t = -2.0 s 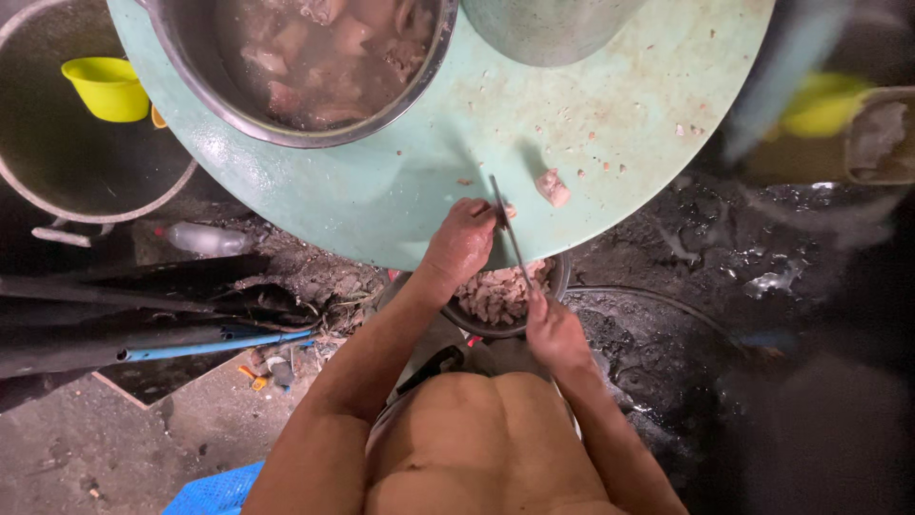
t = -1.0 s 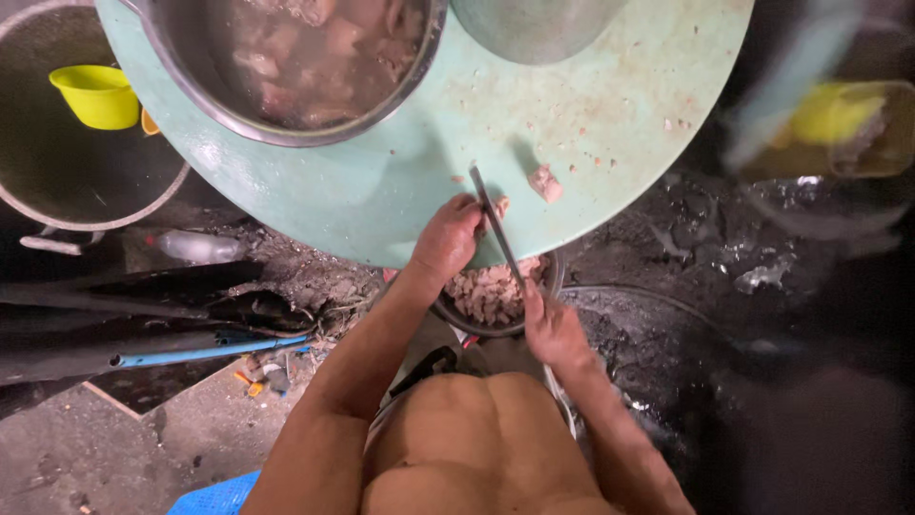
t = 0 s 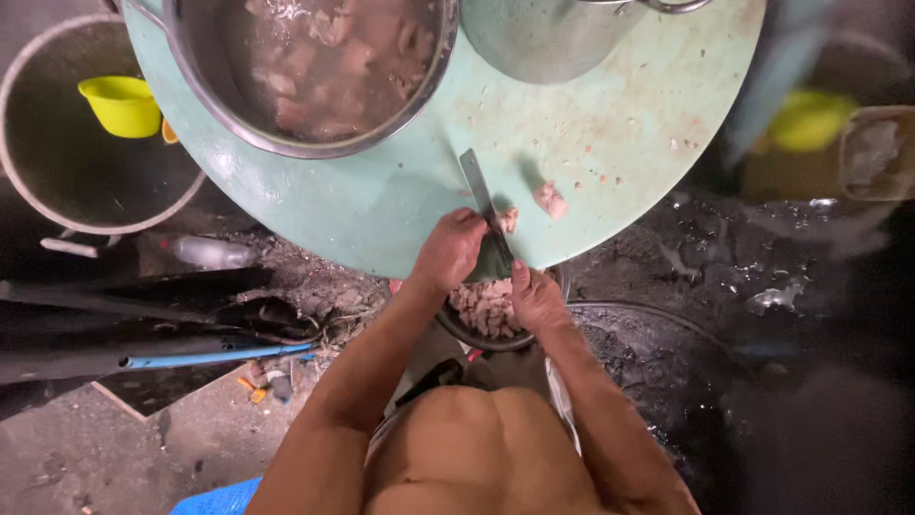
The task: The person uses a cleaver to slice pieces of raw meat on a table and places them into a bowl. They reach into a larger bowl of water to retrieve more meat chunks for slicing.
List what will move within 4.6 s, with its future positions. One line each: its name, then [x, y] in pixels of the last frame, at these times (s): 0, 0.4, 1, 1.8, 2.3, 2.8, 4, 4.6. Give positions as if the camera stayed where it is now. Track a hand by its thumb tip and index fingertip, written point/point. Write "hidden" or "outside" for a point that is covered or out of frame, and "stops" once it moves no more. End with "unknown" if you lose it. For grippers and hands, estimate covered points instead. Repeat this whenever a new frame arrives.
steel cleaver: [489, 215] [498, 242] [495, 247] [600, 270] [601, 267] [564, 263] [489, 219] [495, 240]
pink meat chunk: [550, 200] [550, 200] [550, 200] [550, 200] [550, 200] [502, 206] [487, 202] [485, 197]
left hand: [479, 232]/[490, 225] [473, 232]/[480, 229] [472, 225]/[476, 221] [532, 298]/[532, 290] [529, 237]/[553, 219] [488, 215]/[497, 209] [472, 225]/[476, 212] [469, 227]/[483, 211]
right hand: [517, 257]/[514, 269] [526, 290]/[523, 289] [524, 296]/[520, 306] [612, 321]/[585, 362] [614, 314]/[584, 357] [584, 314]/[563, 356] [518, 265]/[511, 273] [530, 295]/[528, 308]

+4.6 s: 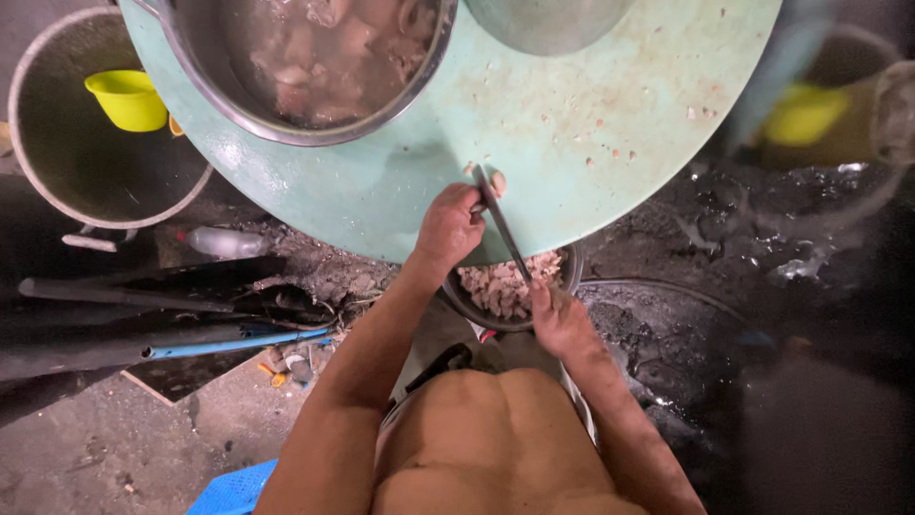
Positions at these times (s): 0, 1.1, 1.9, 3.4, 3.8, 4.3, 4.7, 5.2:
steel cleaver: [503, 229] [478, 224] [478, 227] [557, 248] [571, 261] [573, 254] [559, 246] [511, 226]
reddish meat chunk: hidden hidden hidden hidden hidden [360, 46] [409, 107] [473, 186]
left hand: [476, 217]/[490, 200] [453, 216]/[458, 207] [454, 218]/[453, 211] [458, 229]/[458, 205] [334, 76]/[313, 27] [357, 73]/[358, 44] [480, 195]/[498, 174] [463, 200]/[471, 189]
right hand: [539, 284]/[537, 297] [511, 271]/[511, 280] [513, 277]/[512, 291] [576, 292]/[566, 337] [587, 306]/[570, 355] [587, 297]/[569, 345] [578, 290]/[562, 333] [538, 281]/[533, 306]

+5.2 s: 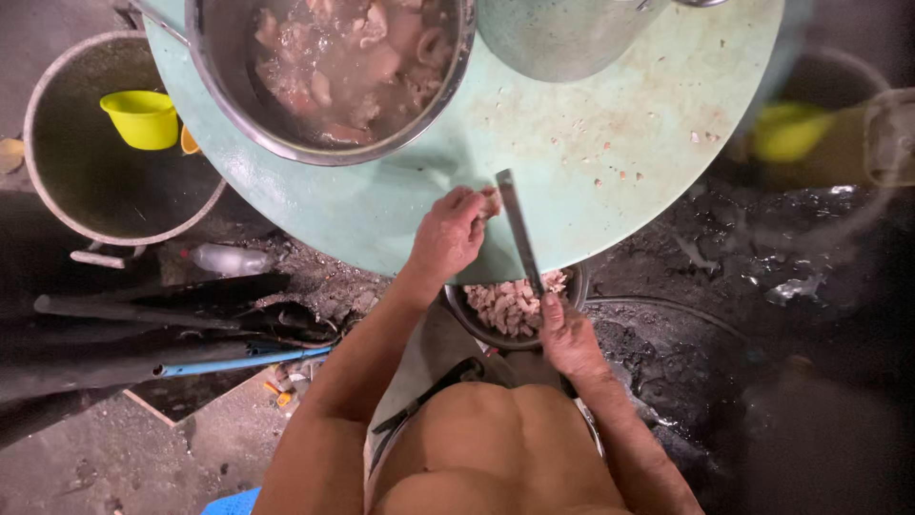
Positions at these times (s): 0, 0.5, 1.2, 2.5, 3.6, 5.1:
steel cleaver: [523, 240] [501, 219] [505, 234] [498, 214] [494, 240] [569, 269]
left hand: [479, 215]/[487, 204] [485, 218]/[499, 200] [482, 218]/[488, 208] [485, 204]/[482, 211] [468, 217]/[468, 215] [515, 303]/[532, 288]
right hand: [551, 294]/[545, 319] [527, 267]/[532, 284] [520, 289]/[530, 281] [523, 261]/[522, 277] [523, 289]/[519, 296] [592, 316]/[583, 356]

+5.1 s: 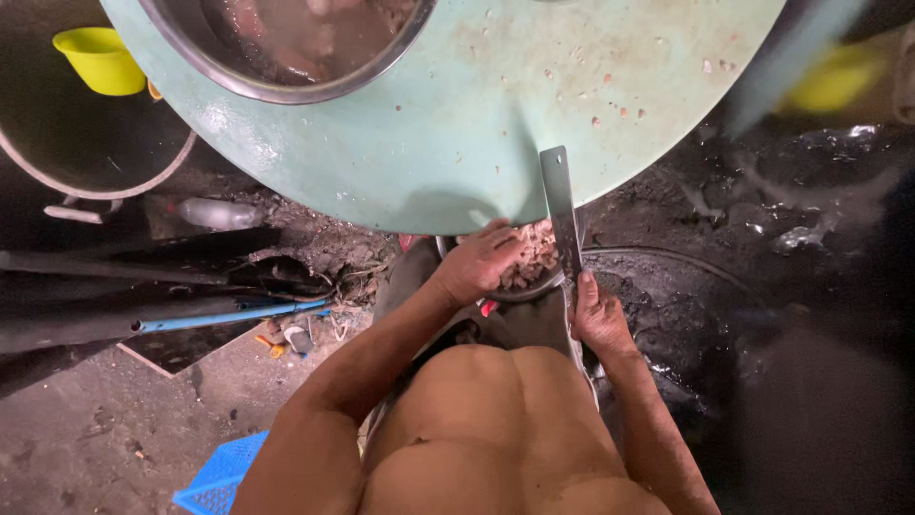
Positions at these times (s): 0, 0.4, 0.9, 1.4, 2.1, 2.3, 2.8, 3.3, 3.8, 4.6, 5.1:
steel cleaver: [563, 222] [562, 230] [571, 246] [567, 233] [514, 191] [513, 188] [508, 172] [498, 176] [507, 159] [500, 190] [478, 144]
pale pink meat chunk: hidden hidden hidden [452, 106] [490, 145] [489, 134] [491, 137] [492, 129] [496, 122] [492, 137] [491, 123]
left hand: [504, 258]/[521, 242] [419, 140]/[422, 129] [380, 18]/[387, 14] [461, 122]/[463, 106] [483, 163]/[484, 151] [479, 158]/[485, 148] [476, 158]/[487, 156] [473, 158]/[480, 157] [471, 151]/[480, 148] [468, 149]/[472, 147] [466, 148]/[469, 143]
right hand: [586, 271]/[576, 313] [586, 282]/[575, 323] [583, 293]/[566, 336] [586, 280]/[572, 325] [541, 243]/[543, 245] [543, 240]/[549, 252] [537, 221]/[547, 229] [525, 231]/[525, 244] [532, 224]/[524, 236] [526, 243]/[523, 249] [509, 199]/[504, 215]

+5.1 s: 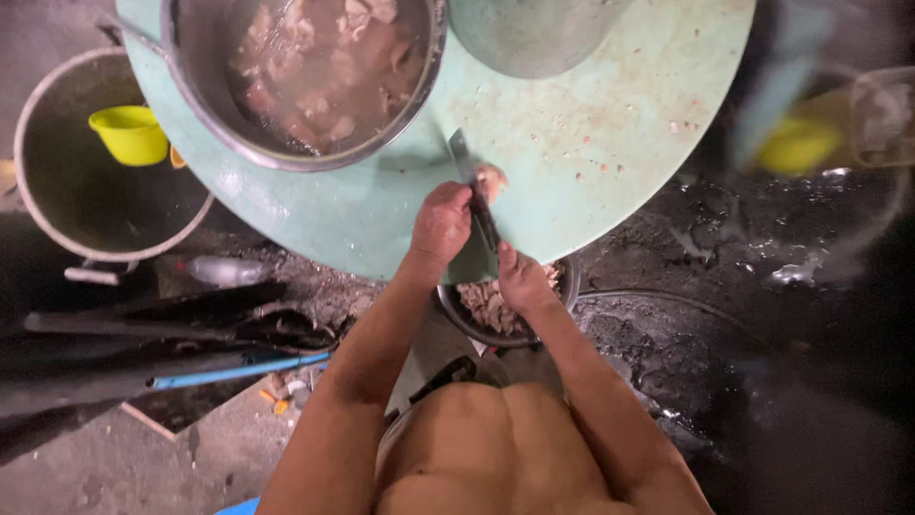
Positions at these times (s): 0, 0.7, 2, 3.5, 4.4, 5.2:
steel cleaver: [478, 200] [570, 248] [582, 271] [561, 257] [524, 180] [506, 187]
left hand: [467, 206]/[470, 201] [532, 294]/[537, 282] [348, 77]/[346, 42] [501, 208]/[510, 189] [500, 194]/[500, 180] [486, 187]/[488, 177]
right hand: [509, 250]/[505, 264] [588, 297]/[573, 344] [593, 319]/[575, 361] [577, 308]/[571, 338] [544, 227]/[540, 251] [528, 225]/[529, 245]

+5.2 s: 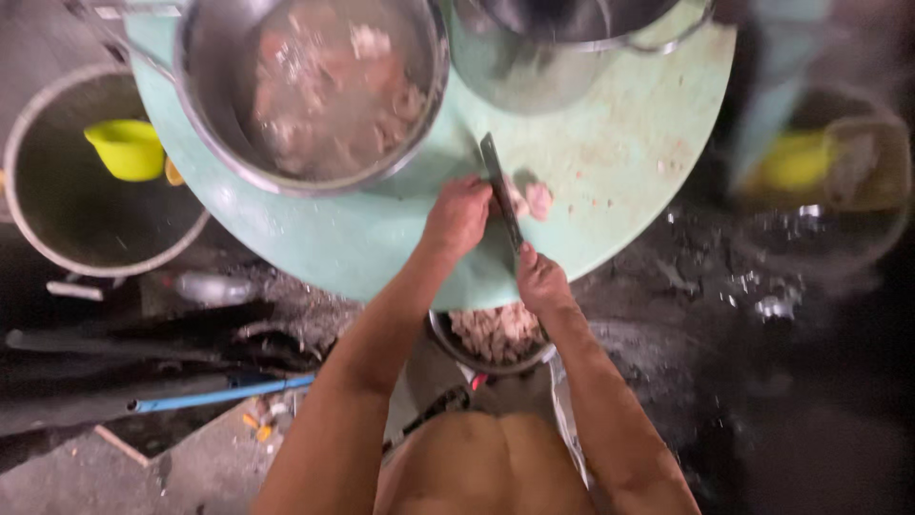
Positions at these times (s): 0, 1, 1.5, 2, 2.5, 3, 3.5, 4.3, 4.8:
steel cleaver: [505, 200] [502, 223] [482, 231] [489, 212] [486, 237] [489, 235] [486, 239] [478, 242] [474, 210]
large pink meat chunk: [512, 199] [500, 192] [498, 188] [496, 201] [501, 190] [500, 186] [501, 183] [496, 186] [494, 187]
left hand: [486, 200]/[488, 190] [467, 203]/[468, 188] [470, 201]/[465, 194] [433, 219]/[439, 201] [458, 207]/[459, 202] [452, 206]/[452, 208] [455, 204]/[458, 202] [449, 207]/[450, 201] [438, 206]/[443, 198]
right hand: [525, 239]/[524, 258] [525, 279]/[522, 287] [504, 275]/[510, 295] [517, 253]/[512, 294] [515, 284]/[518, 294] [520, 287]/[517, 300] [515, 288]/[513, 294] [508, 287]/[507, 294] [503, 258]/[500, 291]

